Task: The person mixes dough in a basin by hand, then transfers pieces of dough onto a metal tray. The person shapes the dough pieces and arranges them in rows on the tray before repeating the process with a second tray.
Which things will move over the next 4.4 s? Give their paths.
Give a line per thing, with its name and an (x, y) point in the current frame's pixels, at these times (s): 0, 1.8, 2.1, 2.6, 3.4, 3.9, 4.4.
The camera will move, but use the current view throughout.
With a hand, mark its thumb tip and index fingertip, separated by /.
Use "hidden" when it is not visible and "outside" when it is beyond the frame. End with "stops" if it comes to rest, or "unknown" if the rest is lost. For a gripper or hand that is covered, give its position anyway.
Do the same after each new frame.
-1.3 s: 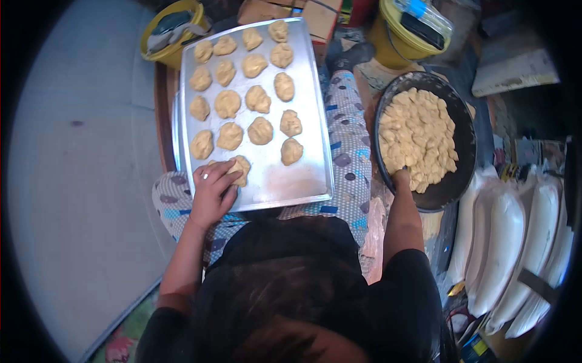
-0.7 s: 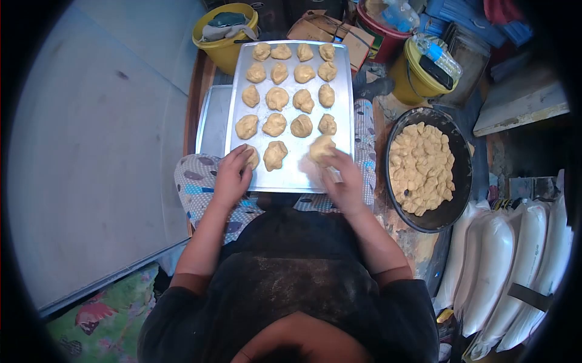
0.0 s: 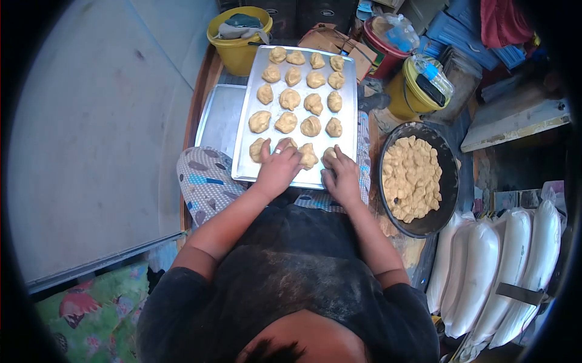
metal baking tray: (221, 118) (224, 125) (237, 131) (237, 119) (158, 84) (302, 109) (301, 112)
dough piece: (307, 156) hidden (319, 129) (319, 129) (319, 129) hidden hidden
dough piece: (287, 145) (287, 124) (287, 124) (287, 124) (287, 124) hidden hidden
left hand: (301, 166)/(300, 154) (223, 159)/(220, 155) (237, 174)/(231, 171) (223, 144)/(229, 154) (139, 123)/(141, 118) (274, 167)/(283, 166) (242, 137)/(237, 125)
right hand: (327, 171)/(328, 156) (268, 141)/(273, 113) (269, 146)/(274, 121) unknown

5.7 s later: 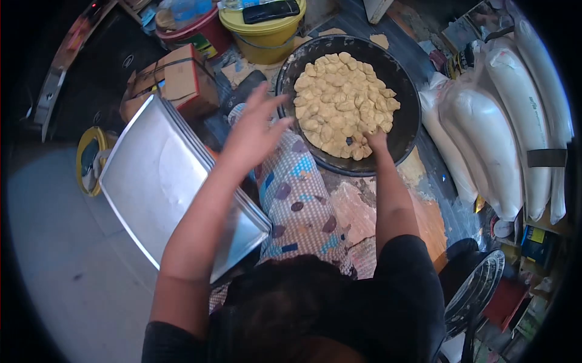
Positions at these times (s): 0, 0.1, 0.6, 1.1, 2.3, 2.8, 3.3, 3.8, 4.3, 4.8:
clump of dough pieces: hidden hidden hidden (321, 131) (329, 134) (340, 75) (157, 223) stops
dough piece: hidden hidden hidden hidden hidden hidden hidden (104, 215) (111, 180) hidden
dough piece: hidden hidden hidden hidden hidden hidden hidden (158, 153) (121, 164) (122, 162)
dough piece: hidden hidden hidden hidden hidden hidden hidden (161, 183) (161, 187) (130, 150)
left hand: (287, 119)/(282, 94) (343, 91)/(342, 86) (331, 122)/(316, 118) (326, 116)/(310, 118) (333, 113)/(316, 116) (340, 76)/(317, 61) (165, 228)/(144, 221) (106, 209)/(97, 205) (112, 178)/(110, 176) (120, 167)/(115, 158)
right hand: (362, 131)/(378, 122) (374, 135)/(384, 131) (356, 133)/(357, 136) (325, 154)/(323, 141) (339, 123)/(323, 125) (353, 80)/(340, 76) (170, 207)/(154, 185) (150, 165)/(140, 149) (157, 200)/(143, 191) (142, 173)/(128, 162)

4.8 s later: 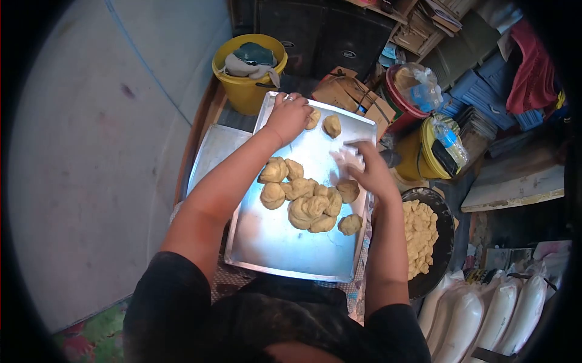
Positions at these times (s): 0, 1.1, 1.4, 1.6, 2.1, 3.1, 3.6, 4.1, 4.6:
dough piece: (347, 191) hidden hidden (355, 130) stops
dough piece: hidden hidden hidden hidden (273, 172) (278, 140) stops
dough piece: (293, 169) (293, 169) (293, 169) (293, 169) (302, 166) hidden hidden (307, 149) (307, 149)
dough piece: hidden hidden hidden hidden hidden (326, 194) (354, 163) stops
dough piece: hidden hidden hidden hidden hidden hidden (269, 164) (265, 170) (260, 176)
dough piece: hidden hidden hidden hidden hidden (309, 189) (309, 189) (309, 189) (298, 172)
left hand: (308, 119)/(311, 108) (303, 124)/(306, 110) (299, 117)/(303, 103) (285, 119)/(291, 103) (272, 178)/(274, 160) (310, 152)/(317, 140) (330, 156)/(333, 146) (294, 171)/(298, 155) (251, 173)/(253, 163)
right hand: (347, 164)/(348, 144) (330, 127)/(339, 111) (346, 128)/(364, 104) (350, 134)/(355, 120) (305, 166)/(300, 157) (330, 193)/(329, 180) (362, 163)/(363, 150) (356, 170)/(368, 148) (306, 171)/(310, 160)

